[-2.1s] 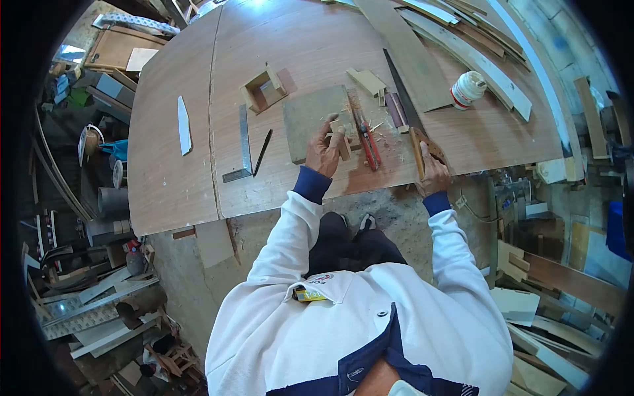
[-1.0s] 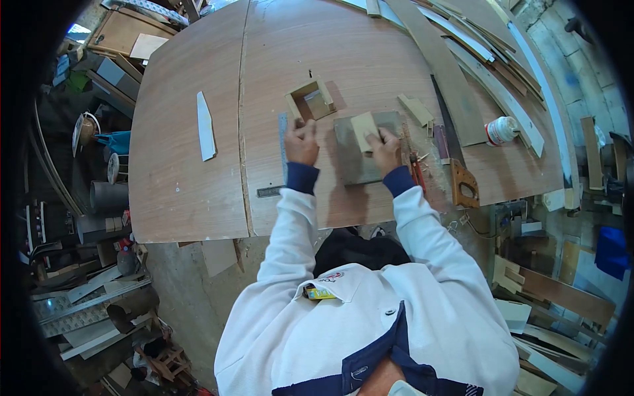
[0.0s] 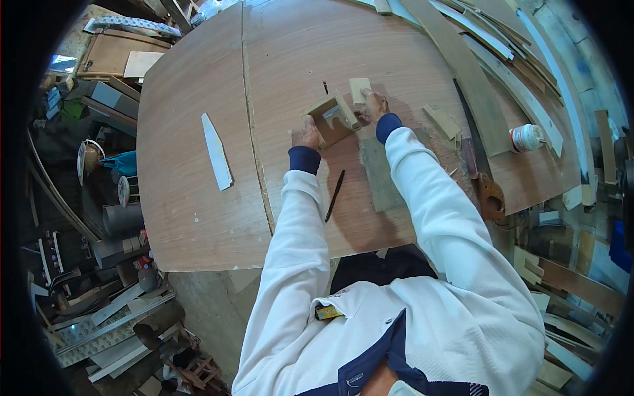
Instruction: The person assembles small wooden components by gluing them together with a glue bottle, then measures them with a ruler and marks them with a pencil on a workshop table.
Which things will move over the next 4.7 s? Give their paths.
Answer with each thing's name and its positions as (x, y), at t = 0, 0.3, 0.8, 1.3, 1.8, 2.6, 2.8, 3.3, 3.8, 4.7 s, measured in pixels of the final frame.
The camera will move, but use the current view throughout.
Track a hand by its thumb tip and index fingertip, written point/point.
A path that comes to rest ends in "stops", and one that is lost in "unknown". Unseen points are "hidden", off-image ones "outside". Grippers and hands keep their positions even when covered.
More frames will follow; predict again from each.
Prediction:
small flat wooden block: (360, 92) (358, 94) (371, 93) (437, 143) (411, 182) stops
small open wooden box frame: (332, 121) (331, 120) (337, 118) (395, 158) (395, 160) (401, 162) stops
left hand: (316, 122)/(311, 123) (312, 145)/(312, 127) (317, 139)/(306, 123) (374, 170)/(353, 155) (376, 183)/(359, 160) (388, 187)/(391, 175) (392, 188)/(392, 174) (391, 190)/(391, 175) (395, 192)/(396, 177) (399, 192)/(402, 180)
right hand: (361, 88)/(358, 96) (360, 90)/(356, 98) (376, 90)/(368, 97) (443, 143)/(434, 142) (417, 187)/(420, 175) (420, 188)/(422, 172) (421, 186)/(422, 171) stops

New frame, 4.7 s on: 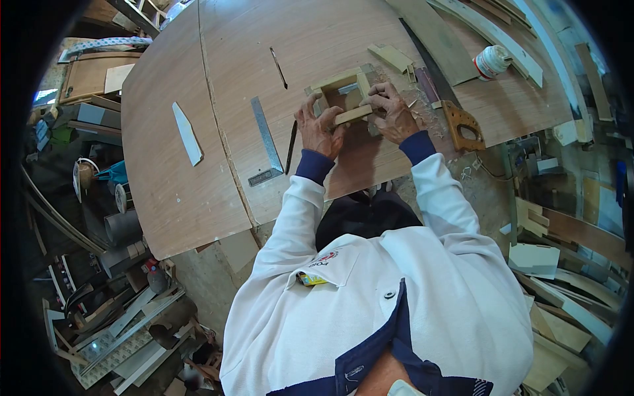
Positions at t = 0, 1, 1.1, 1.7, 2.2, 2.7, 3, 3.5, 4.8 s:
small flat wooden block: (353, 115) (350, 115) (350, 115) (350, 115) (350, 115) (350, 115) (350, 115) (350, 115) (318, 100)
left hand: (346, 127)/(343, 113) (336, 134)/(309, 114) (338, 134)/(321, 118) (336, 130)/(332, 124) (335, 129)/(332, 124) (336, 128)/(331, 125) (335, 128)/(330, 126) (336, 127)/(331, 124) (318, 106)/(310, 98)
right hand: (373, 115)/(365, 102) (372, 110)/(378, 96) (372, 113)/(378, 96) (371, 119)/(376, 98) (369, 119)/(376, 99) (369, 119)/(377, 99) (373, 110)/(379, 100) (376, 103)/(379, 102) (381, 99)/(379, 98)

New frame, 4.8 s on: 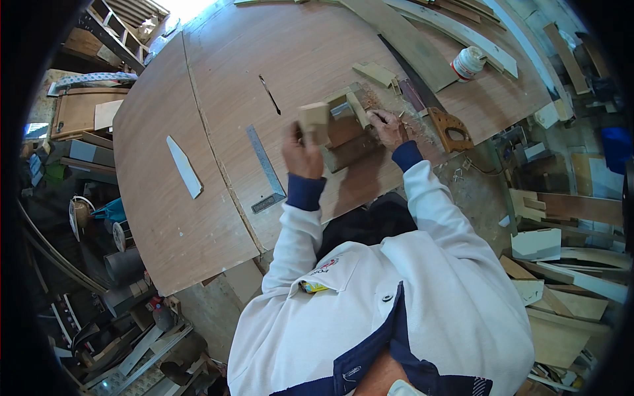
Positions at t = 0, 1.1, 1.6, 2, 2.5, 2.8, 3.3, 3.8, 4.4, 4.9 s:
small flat wooden block: (315, 122) (427, 104) (424, 109) (418, 109) (420, 110) (420, 111) (424, 111) (441, 93) (462, 73) (463, 67)
glue-coated spreader stick: hidden (489, 62) (483, 57) (481, 54) (481, 54) (482, 53) (484, 50) (503, 50) (504, 60) (501, 62)
left hand: (315, 128)/(307, 120) (425, 99)/(423, 99) (421, 105)/(420, 103) (414, 106)/(412, 105) (417, 106)/(414, 105) (418, 108)/(415, 106) (422, 109)/(419, 106) (439, 89)/(437, 91) (461, 68)/(456, 69) (460, 61)/(457, 63)
right hand: (372, 114)/(369, 113) (488, 61)/(493, 61) (478, 55)/(480, 53) (481, 56)/(482, 53) (482, 54)/(482, 51) (482, 50)/(485, 50) (488, 47)/(489, 47) (517, 47)/(518, 49) (527, 68)/(527, 71) (521, 78)/(520, 78)

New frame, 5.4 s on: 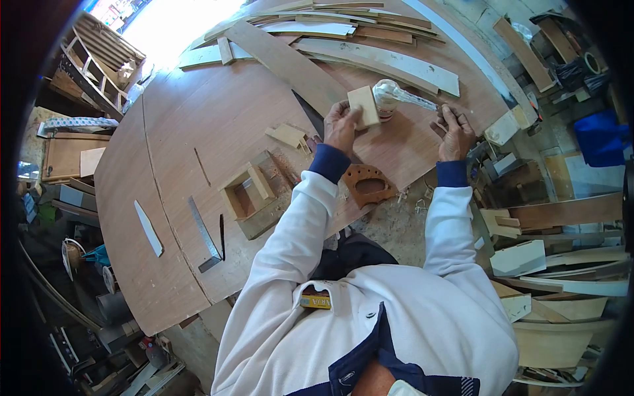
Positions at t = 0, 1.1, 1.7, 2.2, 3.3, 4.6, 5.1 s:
small flat wooden block: (364, 108) (348, 127) (351, 124) (350, 118) (348, 119) stops
glue-coated spreader stick: (414, 100) (394, 119) (392, 117) (389, 117) (393, 117) (383, 126) (391, 125)
left hand: (355, 106)/(357, 102) (337, 138)/(332, 132) (340, 133)/(339, 124) (336, 126)/(332, 116) (334, 128)/(330, 118) stops
right hand: (446, 108)/(445, 106) (434, 125)/(433, 124) (425, 124)/(429, 121) (421, 137)/(425, 131) (425, 140)/(429, 135) (410, 148)/(410, 145) (416, 152)/(420, 152)

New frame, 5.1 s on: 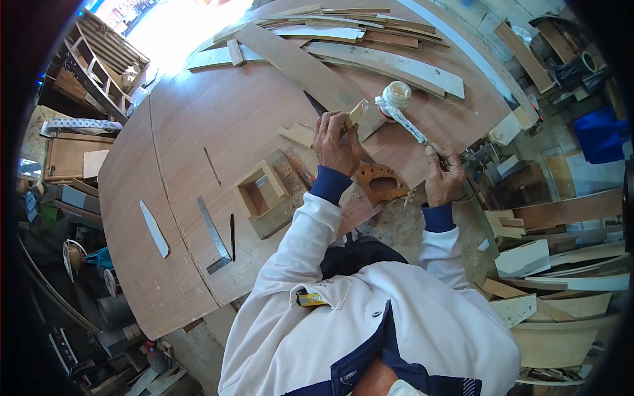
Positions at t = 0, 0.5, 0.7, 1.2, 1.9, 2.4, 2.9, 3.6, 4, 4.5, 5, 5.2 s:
small flat wooden block: (364, 119) (363, 119) (363, 118) (362, 119) (359, 120) (357, 118) (354, 121) (338, 123) (338, 126) (333, 123) (337, 130) (338, 127)
glue-coated spreader stick: (405, 123) (399, 126) (397, 120) (391, 125) (402, 118) (389, 121) (382, 129) (389, 126) (374, 125) (374, 136) (379, 118) (379, 121)
left hand: (351, 128)/(348, 118) (348, 127)/(346, 117) (349, 128)/(346, 118) (350, 129)/(344, 117) (345, 130)/(341, 121) (345, 128)/(341, 119) (341, 127)/(339, 117) (323, 121)/(337, 119) (323, 122)/(337, 121) (320, 122)/(332, 120) (324, 127)/(337, 126) (325, 125)/(337, 122)
right hand: (430, 149)/(433, 148) (430, 153)/(435, 149) (425, 146)/(430, 143) (415, 152)/(420, 149) (433, 144)/(434, 140) (417, 144)/(417, 143) (410, 154)/(409, 152) (414, 154)/(415, 153) (404, 149)/(404, 146) (405, 155)/(407, 151) (407, 140)/(407, 138) (408, 145)/(407, 142)

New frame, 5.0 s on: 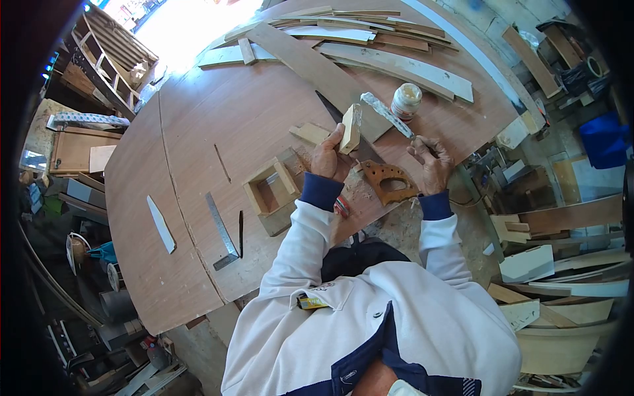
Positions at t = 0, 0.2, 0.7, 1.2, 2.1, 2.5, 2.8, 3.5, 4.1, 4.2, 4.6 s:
small flat wooden block: (351, 129) (351, 126) (350, 125) (352, 127) (342, 126) (340, 129) (337, 128) (333, 126) stops
glue-coated spreader stick: (391, 119) (391, 122) (388, 135) (389, 123) (387, 126) (376, 129) (377, 144) (374, 140) (375, 141) (377, 140) (383, 137)
left hand: (337, 125)/(350, 125) (339, 124)/(350, 122) (337, 121)/(348, 119) (340, 124)/(351, 122) (329, 124)/(343, 123) (328, 126)/(339, 125) (326, 125)/(335, 124) (322, 128)/(330, 129) stops
right hand: (418, 140)/(418, 139) (419, 146)/(418, 142) (419, 151)/(418, 151) (417, 144)/(420, 141) (414, 152)/(418, 146) (406, 148)/(409, 143) (411, 159)/(414, 153) (402, 156)/(402, 154) (402, 157)/(402, 157) (406, 155)/(406, 155) (417, 148)/(418, 148)

